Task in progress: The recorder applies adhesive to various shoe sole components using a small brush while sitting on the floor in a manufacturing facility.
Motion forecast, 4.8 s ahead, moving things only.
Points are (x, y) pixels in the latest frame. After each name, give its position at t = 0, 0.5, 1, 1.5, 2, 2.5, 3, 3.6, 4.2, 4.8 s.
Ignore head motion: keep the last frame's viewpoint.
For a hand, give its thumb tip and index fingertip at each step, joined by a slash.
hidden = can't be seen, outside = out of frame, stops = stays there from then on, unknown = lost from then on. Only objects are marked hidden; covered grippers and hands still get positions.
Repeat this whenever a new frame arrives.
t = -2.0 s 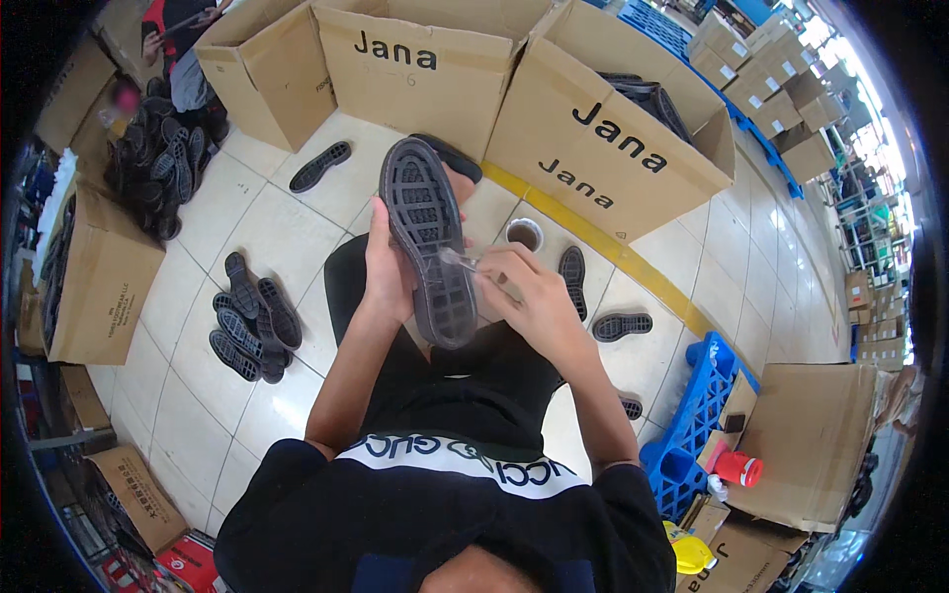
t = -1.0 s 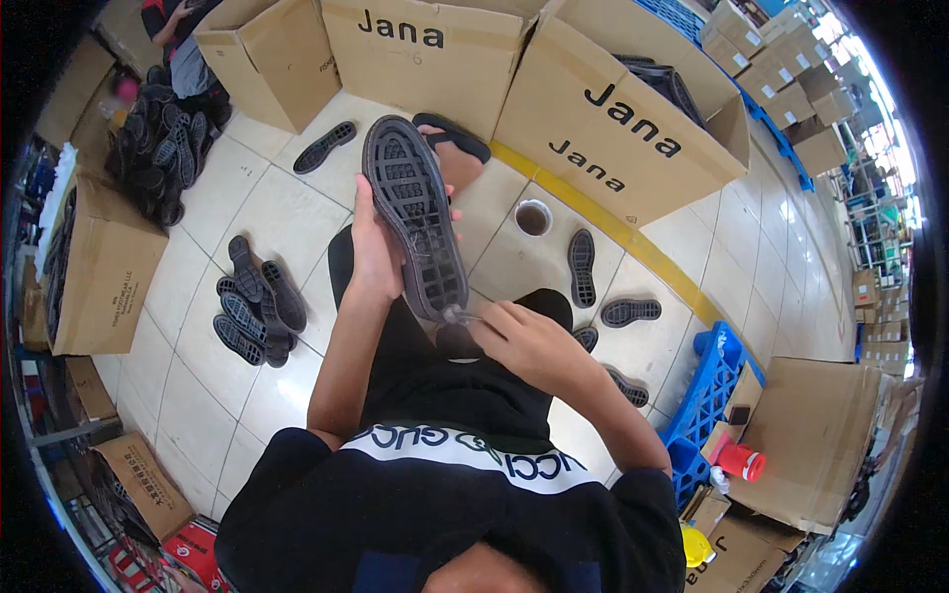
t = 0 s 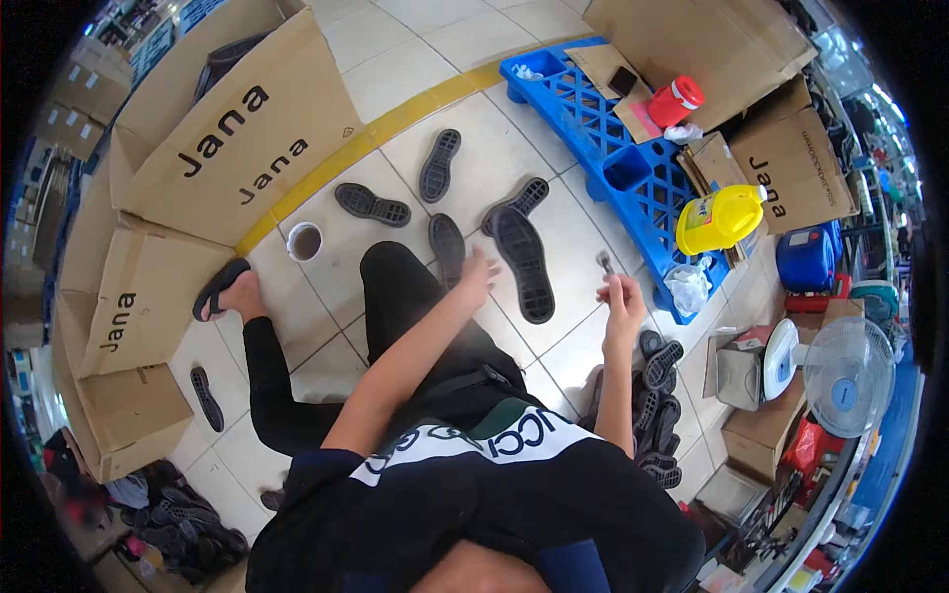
small adhesive brush: (608, 268) (483, 267) (477, 185) (320, 226) (323, 226) (331, 213) (317, 211) (231, 328) (216, 339) (279, 405)
black rubber shoe sole: (523, 262) (545, 262) (567, 262) stops
black rubber shoe sole: (297, 495) (297, 495) (297, 495) (301, 492) (283, 539) (218, 483) (160, 420) (183, 435) (203, 433) (202, 416)
left hand: (472, 246)/(484, 254) (307, 344)/(308, 326) (369, 448)/(378, 450) (346, 498)/(351, 493) (314, 592)/(310, 573) (252, 529)/(259, 512) (268, 505)/(275, 454) (221, 412)/(247, 358) (224, 400)/(252, 351) (187, 403)/(210, 351)
right hand: (608, 280)/(602, 280) (499, 264)/(495, 265) (475, 185)/(474, 189) (320, 221)/(324, 219) (321, 225)/(324, 223) (330, 207)/(333, 206) (320, 206)/(324, 205) (236, 311)/(241, 323) (220, 329)/(227, 343) (288, 398)/(285, 394)

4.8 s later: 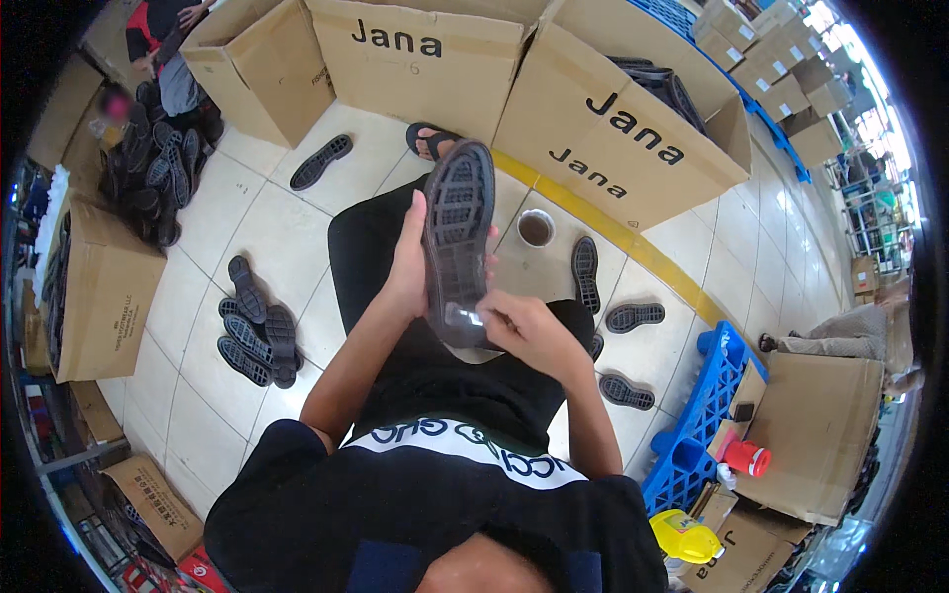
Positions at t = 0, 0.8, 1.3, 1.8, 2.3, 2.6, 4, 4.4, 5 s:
small adhesive brush: (473, 314) (533, 172) (494, 258) (489, 286) (465, 280) (478, 242) (581, 479) (587, 420) (589, 322)
black rubber shoe sole: (458, 245) (486, 258) (467, 240) (460, 228) (455, 232) (459, 234) (575, 422) stops
left hand: (415, 194)/(486, 212) (443, 201)/(515, 222) (423, 189)/(488, 205) (413, 178)/(481, 191) (406, 177)/(477, 189) (411, 176)/(479, 189) (585, 360)/(579, 367) (387, 230)/(388, 219) (314, 350)/(310, 346)
right hand: (490, 324)/(490, 318) (548, 205)/(552, 185) (505, 283)/(513, 268) (507, 313)/(510, 298) (494, 318)/(483, 300) (504, 294)/(495, 271) (577, 492)/(574, 486) (621, 376)/(609, 378) (605, 328)/(601, 328)

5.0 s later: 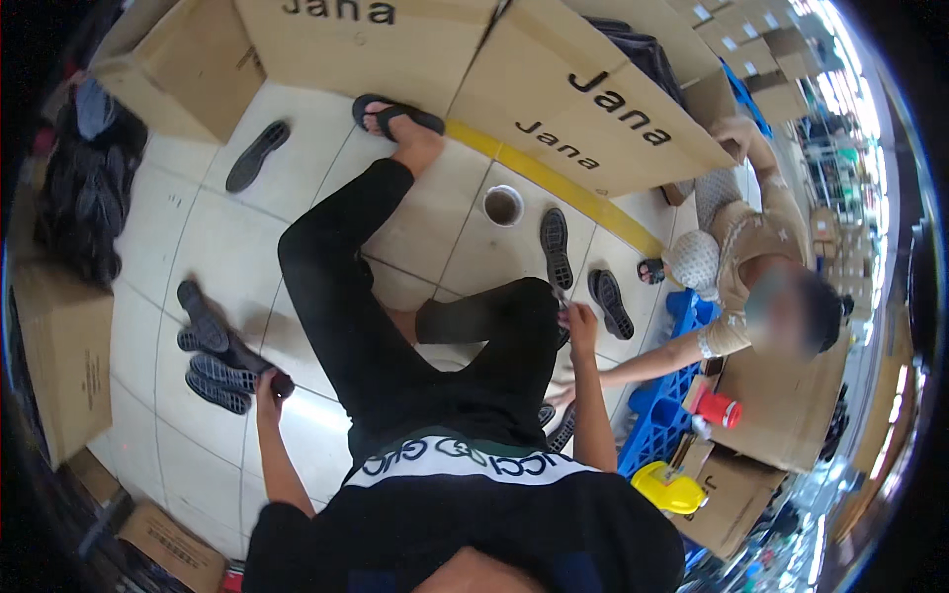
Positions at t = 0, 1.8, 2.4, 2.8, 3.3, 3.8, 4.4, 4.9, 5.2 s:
small adhesive brush: (564, 304) (523, 211) (500, 229) (512, 240) (486, 292) (488, 344) (536, 211) (491, 293) (483, 348)
black rubber shoe sole: (252, 365) (399, 276) (478, 291) (489, 309) (488, 304) (473, 294) (497, 310) (473, 282) (464, 263)
left hand: (284, 366)/(278, 360) (343, 261)/(389, 259) (428, 265)/(466, 261) (447, 284)/(478, 273) (437, 267)/(480, 265) (415, 232)/(474, 234) (450, 258)/(509, 264) (427, 237)/(481, 242) (412, 222)/(468, 224)
right hand: (581, 310)/(576, 309) (529, 206)/(530, 205) (518, 233)/(505, 241) (531, 241)/(517, 252) (501, 295)/(500, 291) (508, 354)/(507, 343) (545, 245)/(551, 230) (505, 315)/(510, 302) (504, 361)/(508, 349)

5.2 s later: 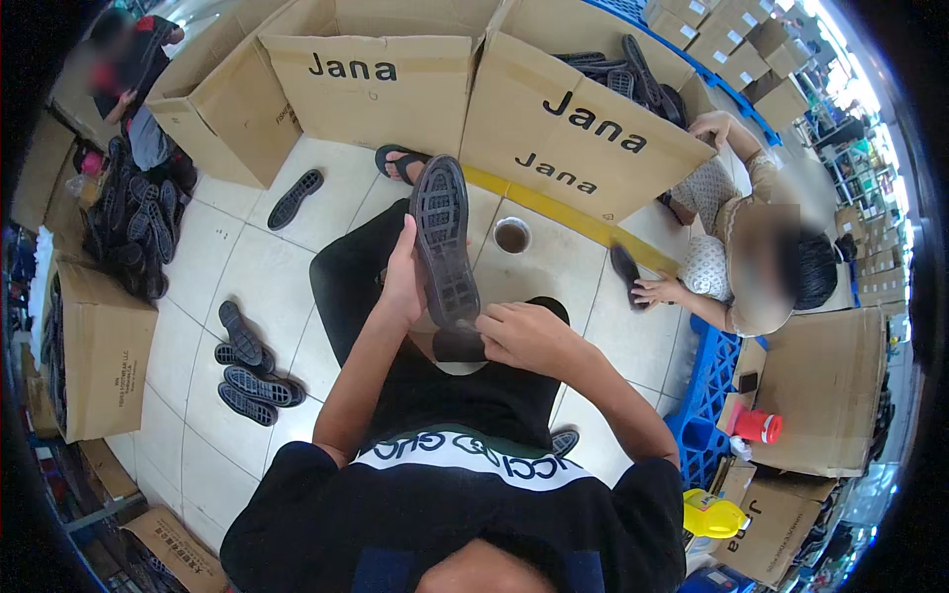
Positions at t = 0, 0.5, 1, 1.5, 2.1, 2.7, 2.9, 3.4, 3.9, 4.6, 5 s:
small adhesive brush: (470, 325) (451, 283) (456, 270) (634, 349) (578, 341) (519, 241) (522, 236) (530, 246) (549, 251) (523, 233) (470, 220)
black rubber shoe sole: (445, 245) (447, 246) (441, 245) (557, 276) (562, 283) stops
black rubber shoe sole: (261, 385) (261, 385) (261, 385) (261, 385) (261, 385) (267, 397) (262, 382) (332, 274) (417, 271) (415, 261) (428, 267)
left hand: (405, 218)/(454, 222) (405, 216)/(457, 220) (399, 216)/(447, 216) (532, 242)/(558, 253) (386, 286)/(393, 275) (287, 387)/(286, 393) (270, 381)/(276, 381) (331, 282)/(342, 259) (409, 272)/(430, 278) (384, 257)/(429, 262) (397, 262)/(443, 267)
right hand: (491, 338)/(494, 325) (477, 309)/(471, 299) (480, 301)/(471, 289) (626, 363)/(632, 358) (582, 347)/(579, 351) (525, 242)/(530, 242) (523, 236)/(527, 238) (531, 245)/(535, 246) (547, 249)/(550, 253) (530, 231)/(532, 232) (491, 217)/(480, 227)

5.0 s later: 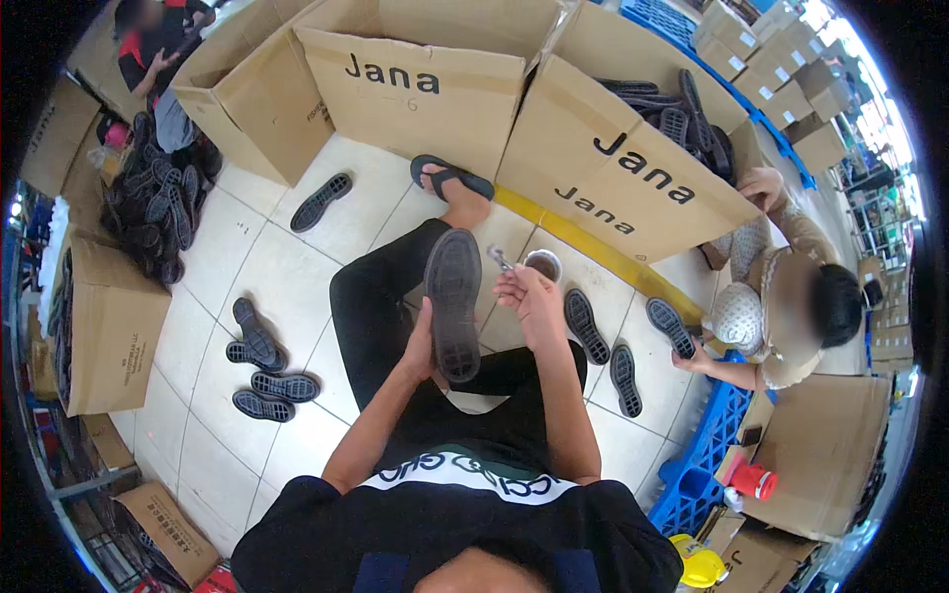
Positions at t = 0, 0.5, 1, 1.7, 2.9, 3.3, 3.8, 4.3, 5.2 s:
small adhesive brush: (504, 264) (502, 256) (493, 268) (471, 376) (480, 308) (486, 369) (463, 310) (467, 295) (583, 418)
black rubber shoe sole: (454, 305) (471, 312) (472, 317) (442, 295) (460, 304) (457, 283) (467, 288) (463, 287) (490, 300)
left hand: (422, 296)/(469, 305) (437, 310)/(484, 312) (437, 314)/(480, 315) (402, 276)/(461, 279) (422, 286)/(475, 295) (418, 269)/(473, 273) (419, 270)/(476, 275) (414, 271)/(470, 271) (457, 302)/(449, 304)
right hand: (526, 264)/(513, 272) (522, 263)/(504, 268) (508, 274)/(494, 279) (490, 385)/(496, 379) (494, 325)/(499, 312) (503, 382)/(506, 372) (491, 343)/(481, 325) (498, 337)/(485, 316) (584, 419)/(581, 419)

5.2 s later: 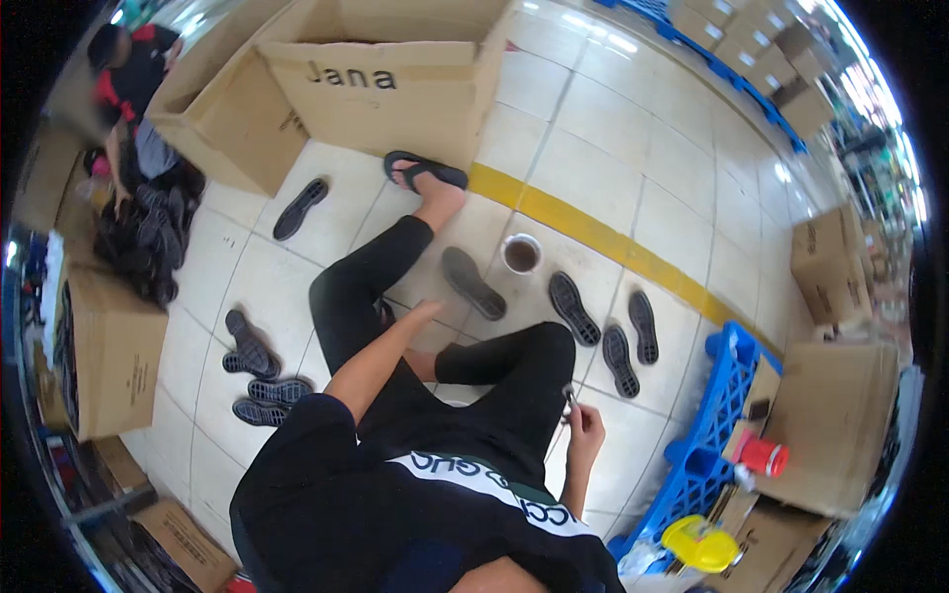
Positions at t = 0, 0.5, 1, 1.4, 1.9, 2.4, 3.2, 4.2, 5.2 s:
small adhesive brush: (571, 403) (587, 372) (521, 265) (535, 260) (545, 271) (535, 258) (441, 264) (418, 370) (424, 225)
black rubber shoe sole: (301, 209) (283, 219) (271, 238) (261, 337) (328, 381) (381, 381) (418, 324) (369, 293) (401, 319)
left hand: (439, 296)/(433, 298) (333, 208)/(331, 203) (282, 264)/(276, 266) (247, 328)/(244, 329) (296, 319)/(313, 322) (360, 394)/(385, 376) (399, 331)/(415, 298) (351, 292)/(381, 266) (375, 313)/(412, 288)
right hand: (572, 404)/(569, 405) (616, 383)/(609, 384) (537, 270)/(540, 271) (536, 258)/(540, 261) (553, 269)/(554, 273) (547, 252)/(546, 253) (471, 262)/(456, 273) (430, 372)/(438, 371) (446, 255)/(442, 236)

